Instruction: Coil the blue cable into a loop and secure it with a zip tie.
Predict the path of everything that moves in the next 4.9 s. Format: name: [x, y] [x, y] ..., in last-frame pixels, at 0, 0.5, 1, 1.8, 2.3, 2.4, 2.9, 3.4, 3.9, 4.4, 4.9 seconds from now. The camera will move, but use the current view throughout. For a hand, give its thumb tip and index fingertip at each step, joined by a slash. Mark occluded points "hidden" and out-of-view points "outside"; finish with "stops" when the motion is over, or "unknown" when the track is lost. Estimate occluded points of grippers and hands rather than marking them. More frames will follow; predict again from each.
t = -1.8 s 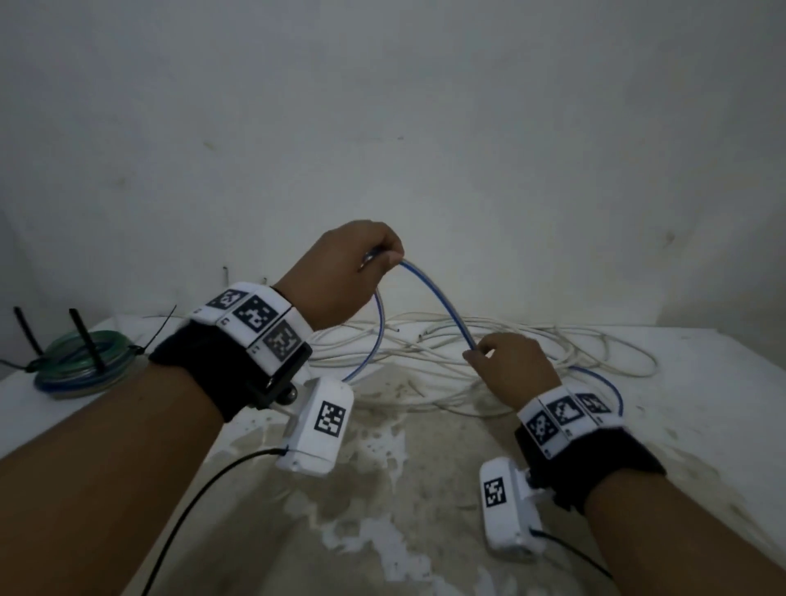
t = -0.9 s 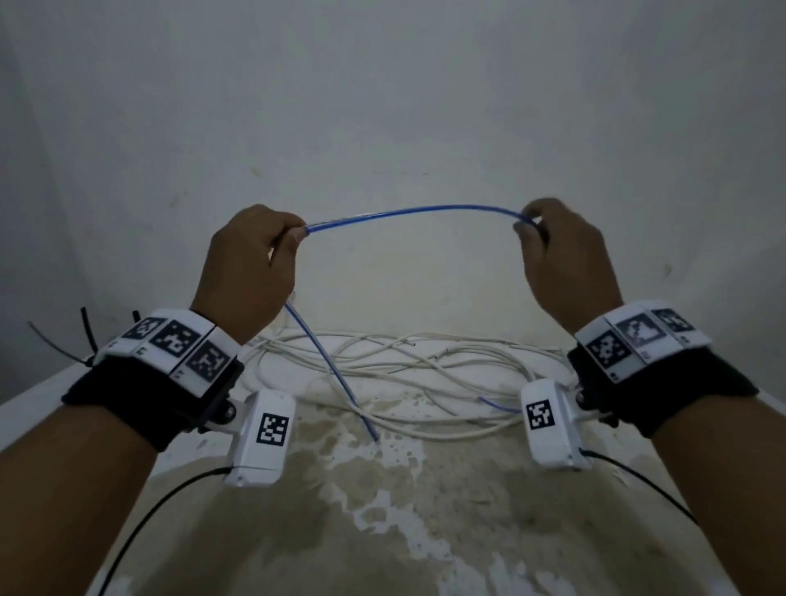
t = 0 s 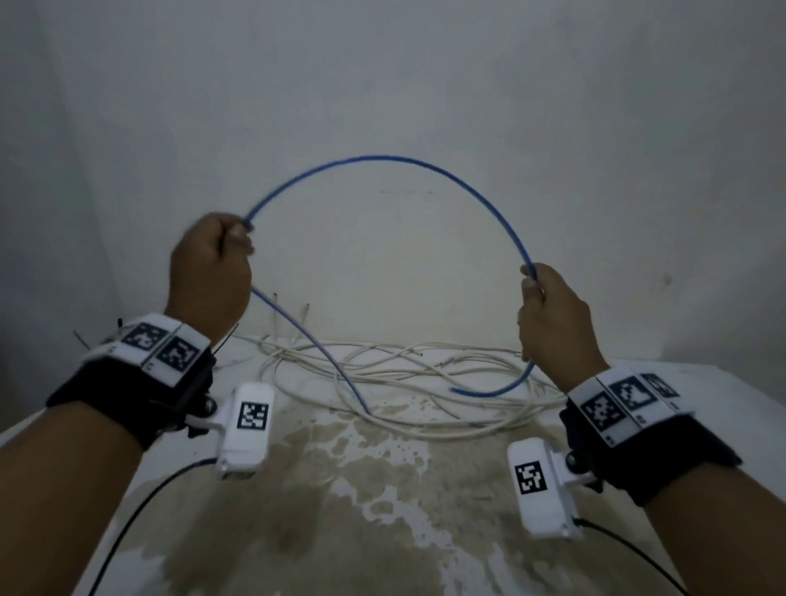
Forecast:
blue cable: [368, 159] [375, 293] [380, 333] [405, 358] [424, 340] [431, 348] [464, 359] [442, 342] [455, 341] [491, 353] [558, 331]
left hand: [234, 231]/[251, 230] [346, 298]/[359, 300] [351, 329]/[368, 325] [387, 356]/[402, 357] [424, 332]/[446, 326] [435, 339]/[456, 333] [456, 368]/[471, 351] [458, 380]/[468, 366] [460, 389]/[464, 381] [467, 398]/[453, 412] [442, 359]/[448, 379]
right hand: [528, 276]/[515, 266] [460, 373]/[442, 325] [461, 370]/[462, 381] [472, 340]/[460, 367] [466, 353]/[446, 329] [463, 341]/[441, 345] [454, 358]/[441, 345] [461, 361]/[445, 345] [473, 341]/[457, 343] [534, 304]/[518, 304] [648, 281]/[622, 285]

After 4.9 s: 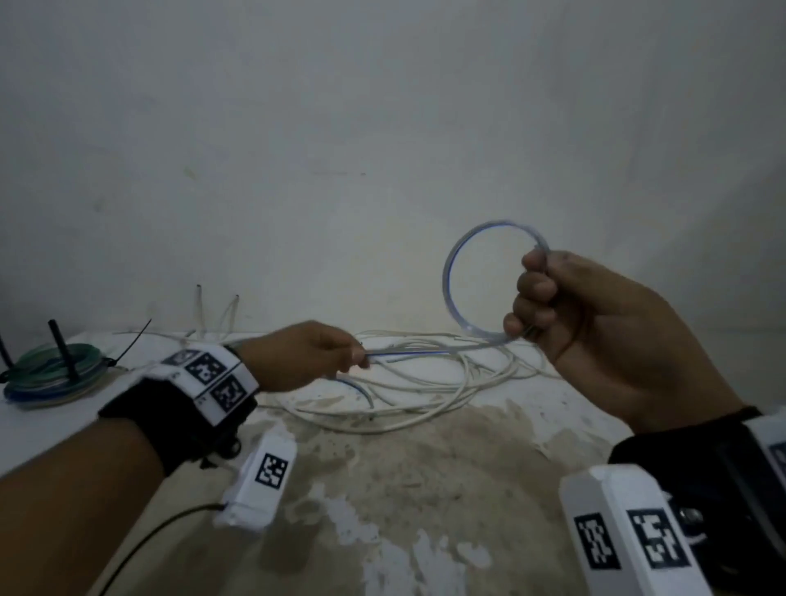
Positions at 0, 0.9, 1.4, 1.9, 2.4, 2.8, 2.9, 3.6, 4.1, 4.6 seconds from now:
blue cable: [473, 313] [390, 353] [384, 356] [398, 386] [385, 401] [373, 389] [372, 383] [309, 335] [266, 301] [264, 287]
left hand: [365, 348]/[371, 368] [328, 319]/[339, 324] [335, 312]/[343, 296] [371, 337]/[396, 328] [382, 356]/[389, 366] [364, 336]/[372, 353] [356, 331]/[369, 341] [286, 258]/[311, 298] [220, 229]/[234, 262] [201, 244]/[223, 255]
right hand: [550, 259]/[527, 264] [461, 359]/[440, 377] [416, 374]/[397, 399] [400, 354]/[401, 371] [397, 362]/[401, 393] [406, 327]/[398, 344] [405, 327]/[399, 347] [273, 265]/[268, 249] [346, 281]/[335, 281] [400, 305]/[392, 295]

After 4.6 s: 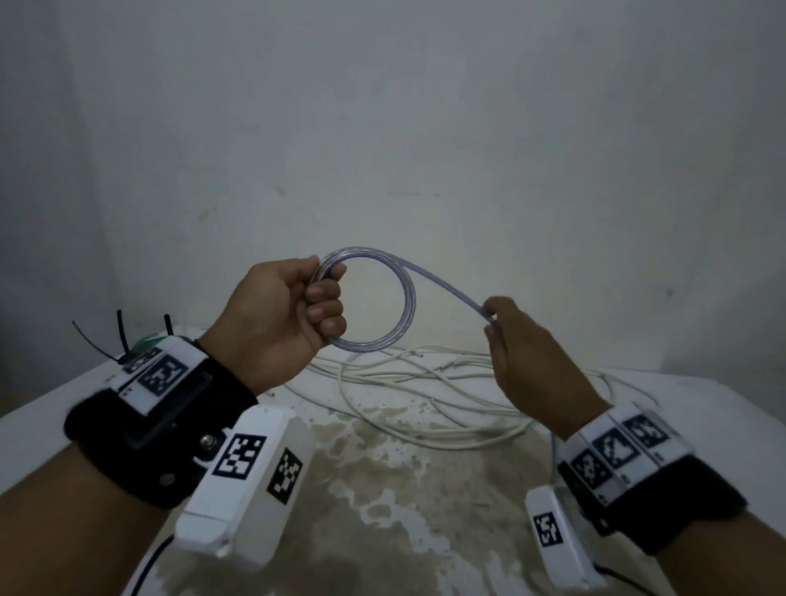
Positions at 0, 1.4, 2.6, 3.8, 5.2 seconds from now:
blue cable: [366, 300] [371, 342] [386, 372] [405, 393] [592, 513]
left hand: [320, 260]/[341, 271] [340, 299]/[354, 309] [397, 333]/[404, 356] [413, 357]/[432, 368] [576, 425]/[600, 445]
right hand: [485, 326]/[477, 315] [447, 422]/[459, 423] [398, 386]/[393, 403] [418, 337]/[423, 365] [594, 434]/[592, 445]

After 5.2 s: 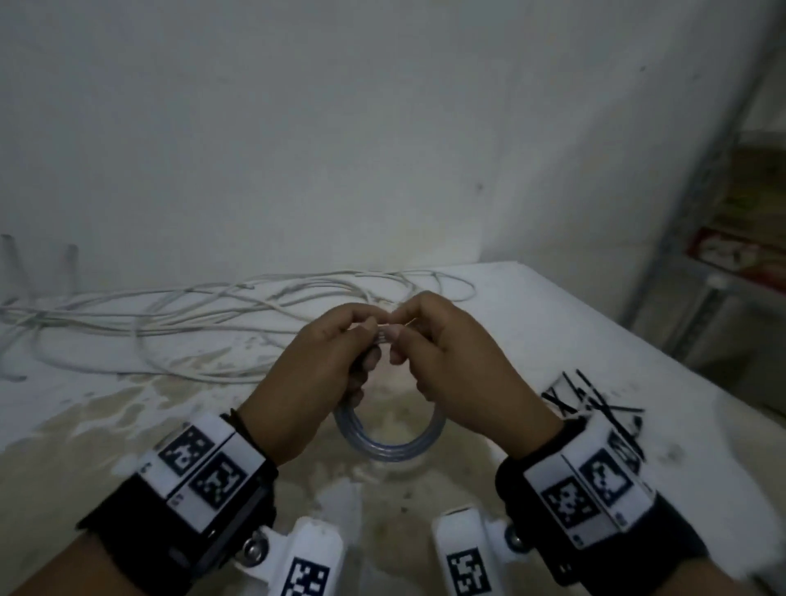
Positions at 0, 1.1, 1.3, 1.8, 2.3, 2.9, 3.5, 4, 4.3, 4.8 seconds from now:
blue cable: [389, 399] [412, 422] [408, 419] [354, 390] [347, 397] [321, 384] [318, 405] [323, 410] stops
black zip tie: hidden [536, 433] [527, 428] [372, 385] [320, 359] [278, 333] [319, 362] [330, 347] stops
left hand: [372, 320]/[396, 334] [378, 365]/[400, 368] [374, 367]/[394, 363] [314, 347]/[335, 336] [310, 333]/[320, 353] [292, 336]/[302, 342] [311, 337]/[322, 339] [326, 345]/[342, 341] [327, 344]/[343, 351] [326, 346]/[343, 357]
right hand: [385, 324]/[385, 335] [544, 411]/[559, 415] [540, 435]/[555, 432] [385, 389]/[380, 396] [345, 360]/[348, 373] [300, 339]/[294, 329] [345, 329]/[335, 313] [346, 326]/[332, 315] [350, 325]/[337, 314] [345, 328]/[331, 318]

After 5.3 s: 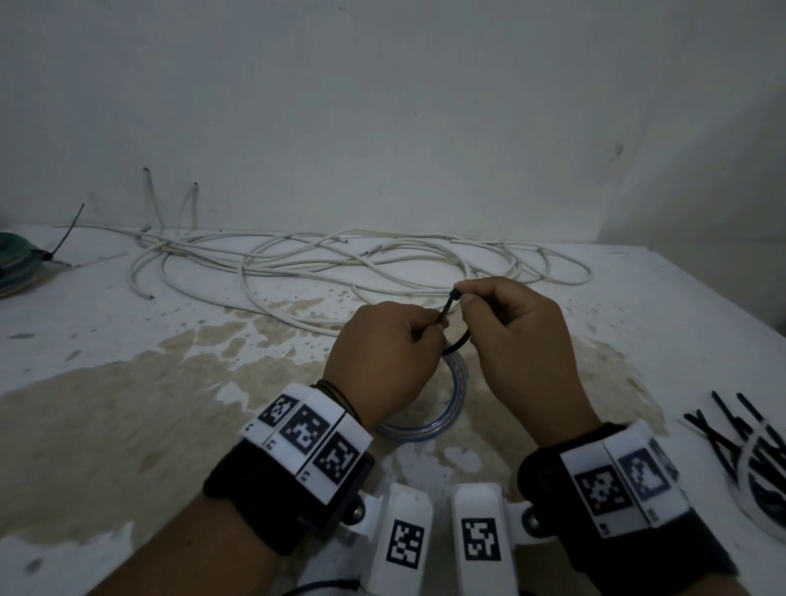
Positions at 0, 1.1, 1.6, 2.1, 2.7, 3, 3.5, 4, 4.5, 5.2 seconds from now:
blue cable: [420, 387] [433, 375] [433, 371] [446, 375] [441, 373] [458, 383] [451, 391] [396, 407] [110, 407] outside
black zip tie: [447, 315] [456, 310] [462, 301] [466, 294] [449, 308] [459, 320] [469, 289] [434, 281] [141, 274] outside
left hand: [439, 318]/[452, 339] [442, 310]/[456, 335] [448, 311]/[460, 336] [466, 307]/[470, 292] [456, 311]/[459, 304] [442, 321]/[455, 324] [454, 315]/[466, 309] [412, 325]/[417, 327] [176, 308]/[182, 307] outside
right hand: [467, 295]/[450, 290] [445, 306]/[440, 306] [453, 308]/[458, 327] [459, 294]/[455, 301] [452, 303]/[446, 284] [469, 303]/[455, 297] [456, 301]/[444, 298] [414, 302]/[406, 310] [159, 311]/[136, 325] outside

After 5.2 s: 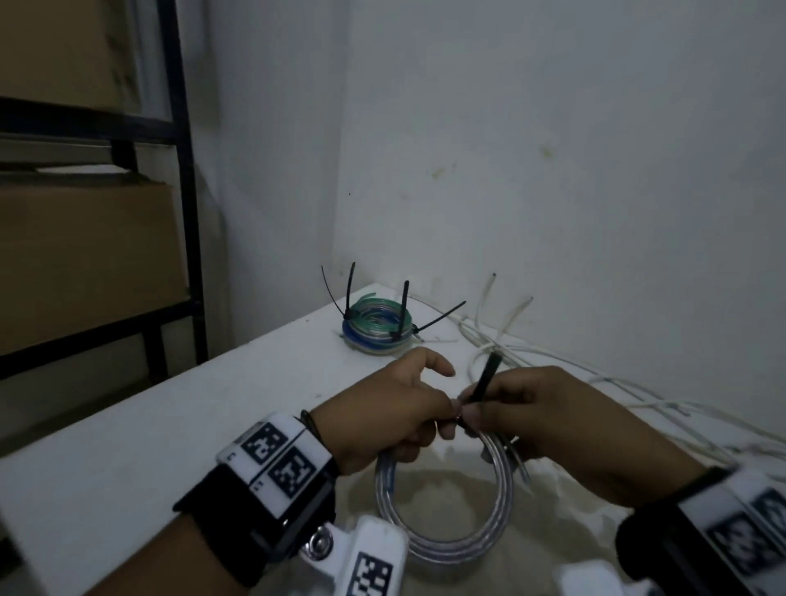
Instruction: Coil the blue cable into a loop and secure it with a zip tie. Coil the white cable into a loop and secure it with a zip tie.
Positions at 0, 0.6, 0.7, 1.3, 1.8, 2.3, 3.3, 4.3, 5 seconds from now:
blue cable: [445, 492] [436, 240] [410, 266] [379, 304] stops
black zip tie: [485, 379] [489, 216] [455, 236] [417, 277] stops
white cable: [626, 399] [626, 399] [626, 399] [626, 399] [626, 399] [626, 399] [626, 399] [655, 479] [706, 438]
left hand: [456, 401]/[457, 372] [335, 326]/[344, 319] [338, 324]/[352, 318] [341, 319]/[359, 316] [344, 319]/[360, 316] [333, 321]/[341, 329] [687, 444]/[659, 397] [652, 469]/[641, 450] outside
right hand: [460, 416]/[452, 418] [468, 232]/[466, 234] [438, 254]/[437, 255] [404, 293]/[407, 304] [405, 294]/[408, 305] [469, 291]/[467, 311] outside outside outside

